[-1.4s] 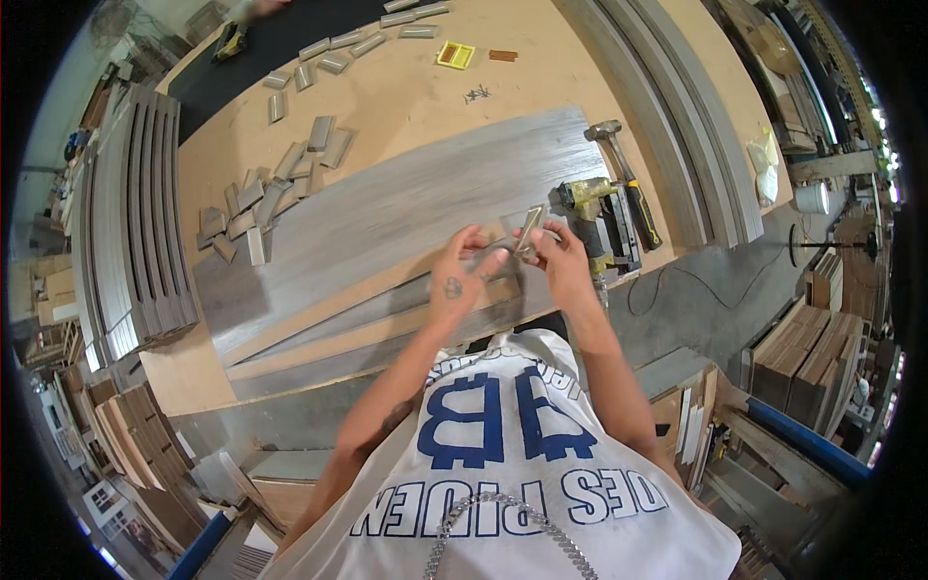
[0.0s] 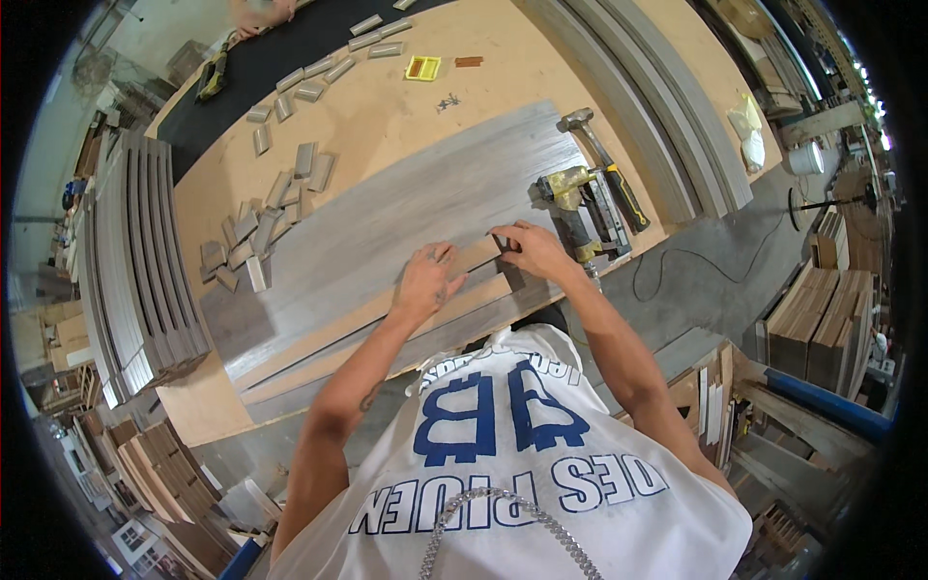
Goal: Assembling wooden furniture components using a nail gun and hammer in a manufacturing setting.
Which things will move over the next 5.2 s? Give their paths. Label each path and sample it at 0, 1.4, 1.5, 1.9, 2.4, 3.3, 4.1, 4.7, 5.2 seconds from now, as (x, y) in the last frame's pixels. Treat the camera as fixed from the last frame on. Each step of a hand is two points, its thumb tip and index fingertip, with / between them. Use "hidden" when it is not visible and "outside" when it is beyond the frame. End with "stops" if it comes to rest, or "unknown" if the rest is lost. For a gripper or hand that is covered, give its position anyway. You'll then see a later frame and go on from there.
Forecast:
yellow pneumatic nail gun: (577, 204) (577, 204) (577, 204) (577, 204) (577, 204) (577, 204) (577, 204) (588, 201) (539, 255)
small gray end cap: (499, 242) (494, 243) (492, 244) (491, 245) (492, 243) (492, 253) (498, 261) hidden hidden
left hand: (464, 278)/(455, 251) (465, 277)/(454, 251) (464, 278)/(453, 251) (461, 279)/(451, 253) (460, 281)/(449, 247) (485, 265)/(475, 222) (491, 265)/(478, 225) (500, 266)/(487, 229) (494, 264)/(487, 226)
right hand: (506, 257)/(496, 232) (506, 259)/(491, 232) (504, 258)/(489, 231) (502, 260)/(490, 231) (500, 262)/(493, 233) (495, 260)/(490, 244) (506, 271)/(498, 253) (576, 217)/(595, 199) (535, 267)/(537, 266)

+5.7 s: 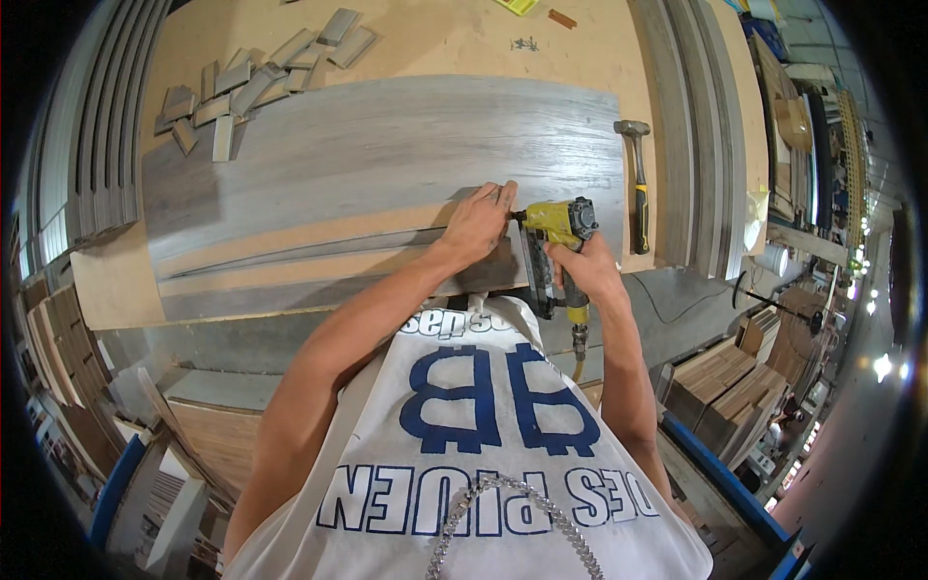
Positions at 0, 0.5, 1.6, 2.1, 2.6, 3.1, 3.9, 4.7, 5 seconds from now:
yellow pneumatic nail gun: (558, 239) (555, 233) (569, 232) (562, 246) (524, 241) (523, 240) (546, 216) (523, 217) (523, 215)
long tan and gray trim strip: (334, 231) (334, 230) (333, 229) (332, 228) (319, 235) (316, 235) stops
left hand: (496, 222)/(509, 188) (503, 226)/(511, 183) (490, 223)/(494, 180) (469, 227)/(467, 195) (468, 225)/(470, 198) (472, 232)/(473, 195) stops
right hand: (548, 247)/(550, 249) (547, 245)/(553, 254) (560, 240)/(565, 257) (552, 261)/(561, 274) (512, 254)/(523, 262) (513, 252)/(522, 262) (536, 230)/(537, 225) (514, 226)/(519, 234) (513, 225)/(519, 235)

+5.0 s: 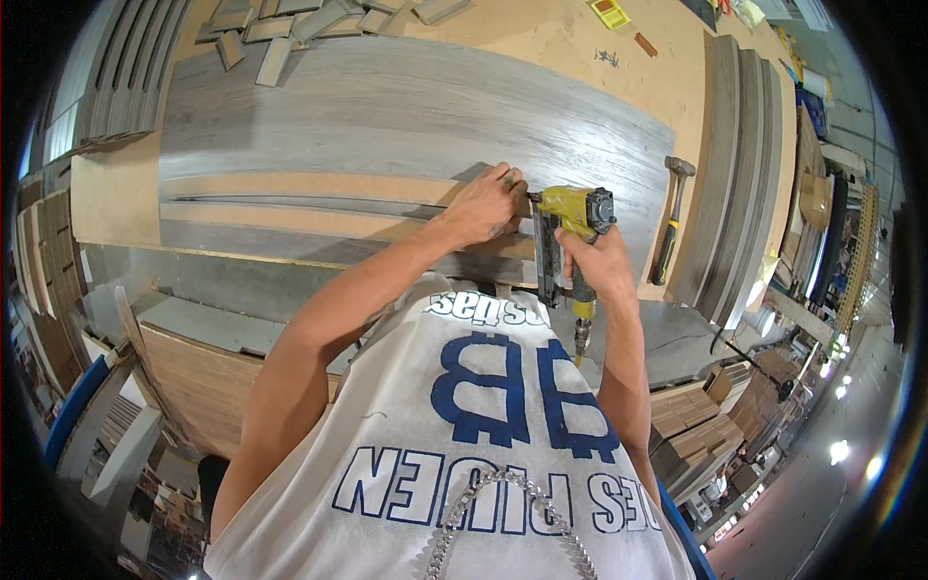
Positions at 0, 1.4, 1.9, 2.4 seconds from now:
yellow pneumatic nail gun: (571, 223) (622, 216) stops
long tan and gray trim strip: (339, 222) (359, 210) (365, 192) (369, 198)
left hand: (514, 226)/(518, 191) (364, 230)/(337, 179) (359, 231)/(362, 170) (372, 227)/(348, 186)
right hand: (560, 230)/(562, 241) (532, 261)/(531, 203) (542, 250)/(552, 199) (539, 261)/(544, 199)

